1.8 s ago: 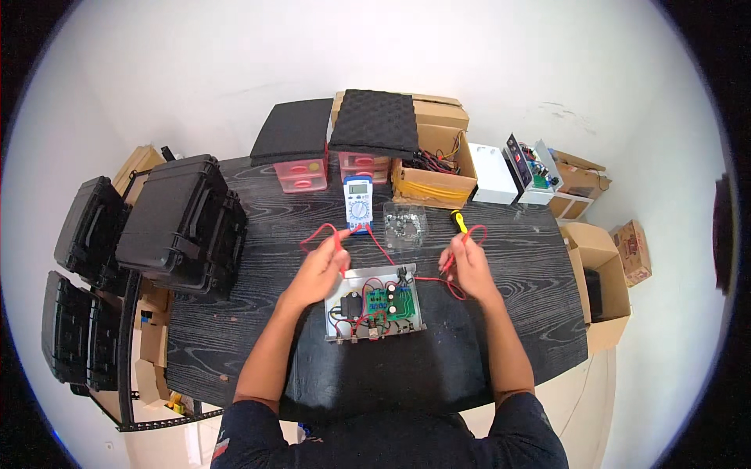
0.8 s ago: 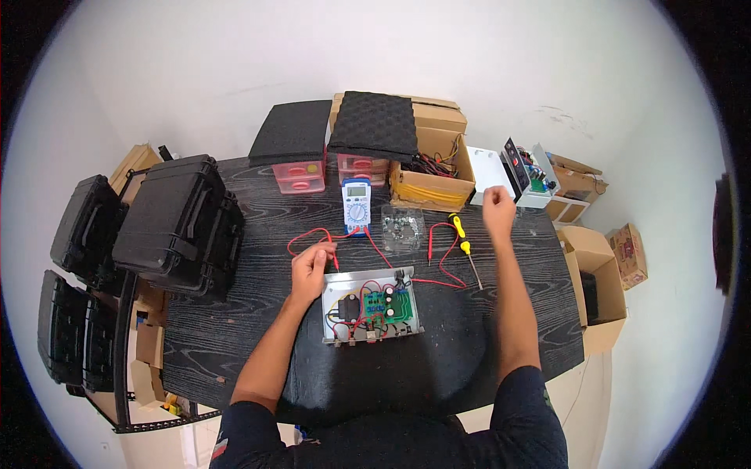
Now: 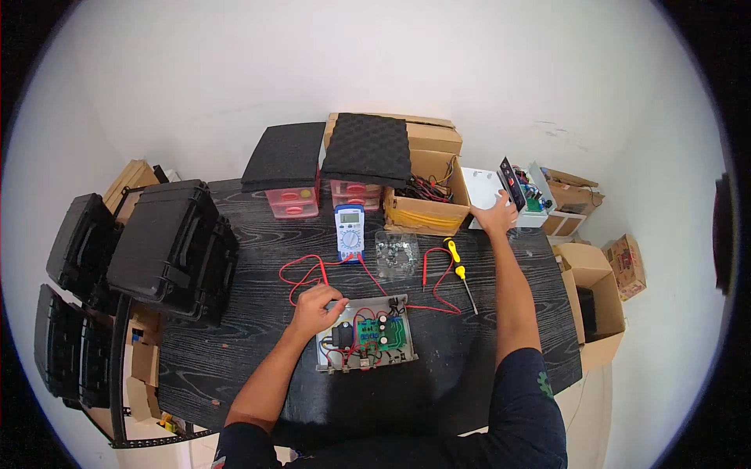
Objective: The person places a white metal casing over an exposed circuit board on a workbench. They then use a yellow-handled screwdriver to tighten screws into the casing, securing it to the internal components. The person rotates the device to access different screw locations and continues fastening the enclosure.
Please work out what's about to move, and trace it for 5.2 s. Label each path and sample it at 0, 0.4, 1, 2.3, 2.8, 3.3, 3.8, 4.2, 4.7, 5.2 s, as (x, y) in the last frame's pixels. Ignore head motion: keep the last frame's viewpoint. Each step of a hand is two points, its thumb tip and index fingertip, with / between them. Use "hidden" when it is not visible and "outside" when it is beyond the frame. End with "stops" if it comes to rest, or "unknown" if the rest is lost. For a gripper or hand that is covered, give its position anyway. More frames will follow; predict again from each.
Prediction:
white metal casing cover: (483, 191) (516, 194) (394, 346) (372, 319) (371, 324) (370, 331) (370, 335) stops
left hand: (346, 300)/(340, 299) (355, 300)/(351, 299) (347, 321)/(330, 298) (328, 318)/(327, 299) (332, 333)/(329, 303) (332, 341)/(327, 302) (321, 380)/(321, 296) unknown
right hand: (471, 207)/(503, 190) (501, 228)/(527, 209) (450, 376)/(424, 317) (415, 322)/(419, 296) (410, 324)/(417, 301) (405, 335)/(415, 306) (412, 355)/(411, 302) (424, 372)/(415, 300) (421, 371)/(413, 301) (420, 372)/(410, 304)

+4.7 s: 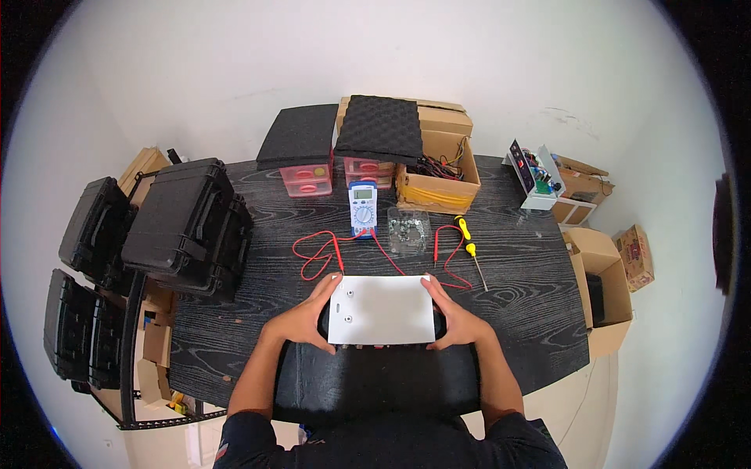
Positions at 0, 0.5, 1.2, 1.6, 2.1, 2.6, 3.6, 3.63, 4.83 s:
white metal casing cover: (381, 310) (381, 310) (411, 293) (395, 276) stops
metal chassis with circuit board: (380, 346) (380, 346) (380, 318) (380, 303) (377, 303) (392, 334) (386, 326) stops
left hand: (332, 355)/(338, 273) (343, 353)/(341, 274) (382, 344)/(379, 252) (387, 336)/(363, 254) (384, 331)/(367, 252) (390, 333)/(391, 236) (401, 331)/(421, 284) stops
right hand: (431, 348)/(424, 277) (431, 349)/(422, 280) (459, 337)/(460, 251) (425, 320)/(417, 254) (413, 311)/(419, 253) (419, 228)/(420, 219) (407, 236)/(403, 229) (407, 236)/(403, 229) (389, 231)/(386, 226)

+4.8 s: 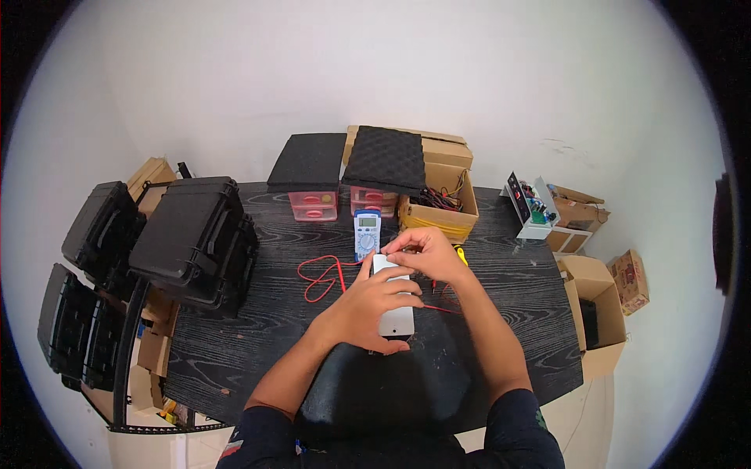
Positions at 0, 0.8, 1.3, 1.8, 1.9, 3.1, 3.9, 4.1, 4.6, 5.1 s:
metal chassis with circuit board: (393, 339) (393, 338) (393, 342) (394, 341) (394, 342) (392, 339) (390, 351) (382, 351) stops
small black screw: hidden hidden hidden hidden hidden hidden (425, 247) (396, 316) (393, 325) hidden
left hand: (403, 346)/(419, 308) (402, 348)/(419, 308) (386, 346)/(380, 244) (385, 338)/(387, 240) (384, 339)/(388, 240) (402, 351)/(422, 310) (401, 348)/(423, 310) (397, 347)/(419, 309) stops
right hand: (392, 258)/(389, 252) (395, 257)/(392, 249) (398, 257)/(391, 251) (392, 258)/(391, 248) (391, 257)/(392, 247) (413, 249)/(414, 251) (424, 257)/(421, 250) (416, 316)/(406, 311) (415, 338)/(397, 328) (406, 339)/(397, 334)

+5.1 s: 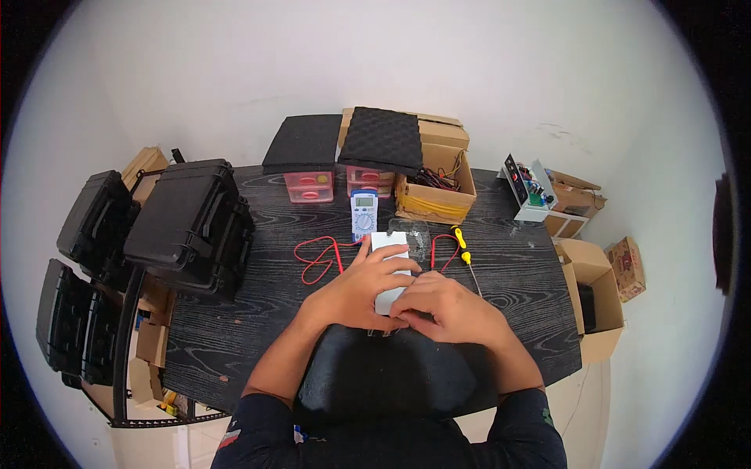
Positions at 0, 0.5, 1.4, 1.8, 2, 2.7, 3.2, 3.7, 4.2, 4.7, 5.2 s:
yellow and black screwdriver: (466, 256) (466, 256) (466, 256) (466, 256) (466, 256) (466, 256) (467, 245) (432, 169) (400, 169) (393, 173) (389, 170)
right hand: (406, 318)/(397, 313) (406, 319)/(399, 310) (402, 318)/(396, 307) (396, 318)/(396, 302) (395, 321)/(397, 304) (419, 265)/(427, 265) (464, 248)/(472, 246) (441, 166)/(429, 151) (411, 166)/(399, 156) (394, 173)/(398, 158) (389, 170)/(397, 158)

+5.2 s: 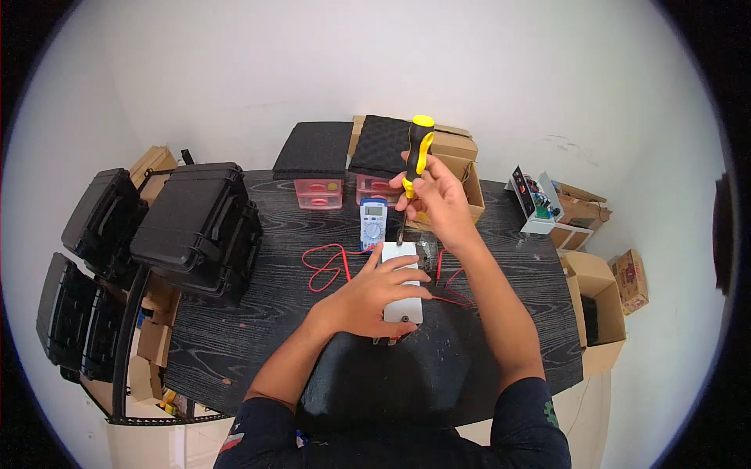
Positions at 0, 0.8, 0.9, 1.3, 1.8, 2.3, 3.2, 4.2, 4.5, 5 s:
yellow and black screwdriver: (410, 184) (413, 188) (412, 187) (411, 186) (414, 188) (417, 189) (421, 180) (447, 289) (433, 282) (435, 289)
right hand: (403, 181)/(411, 169) (406, 186)/(412, 170) (406, 186)/(413, 171) (408, 188)/(413, 172) (407, 188)/(408, 171) (408, 184)/(408, 173) (420, 172)/(412, 167) (435, 306)/(437, 272) (431, 291)/(425, 261) (423, 304)/(431, 256)

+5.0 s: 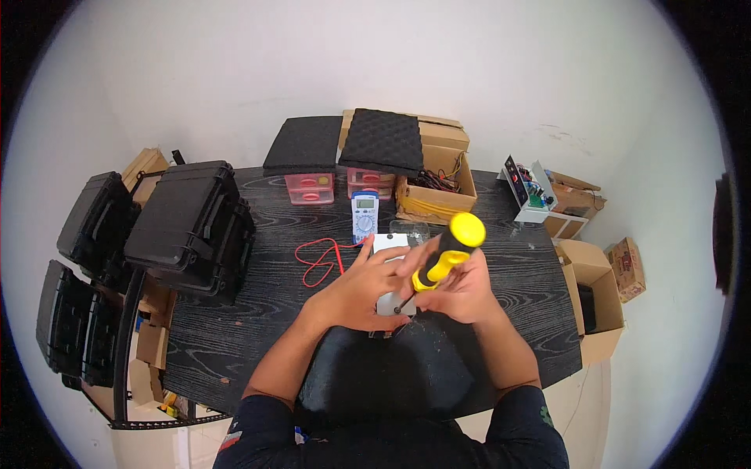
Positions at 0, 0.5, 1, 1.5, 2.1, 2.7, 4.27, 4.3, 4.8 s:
yellow and black screwdriver: (425, 279) (432, 272) (424, 271) (420, 269) (425, 274) (415, 267) (427, 270) (429, 268) (472, 243)
right hand: (415, 295)/(421, 246) (417, 292)/(416, 250) (419, 281)/(410, 239) (416, 288)/(410, 243) (409, 288)/(414, 247) (413, 287)/(402, 235) (411, 288)/(423, 249) (416, 281)/(427, 244) (463, 243)/(470, 248)

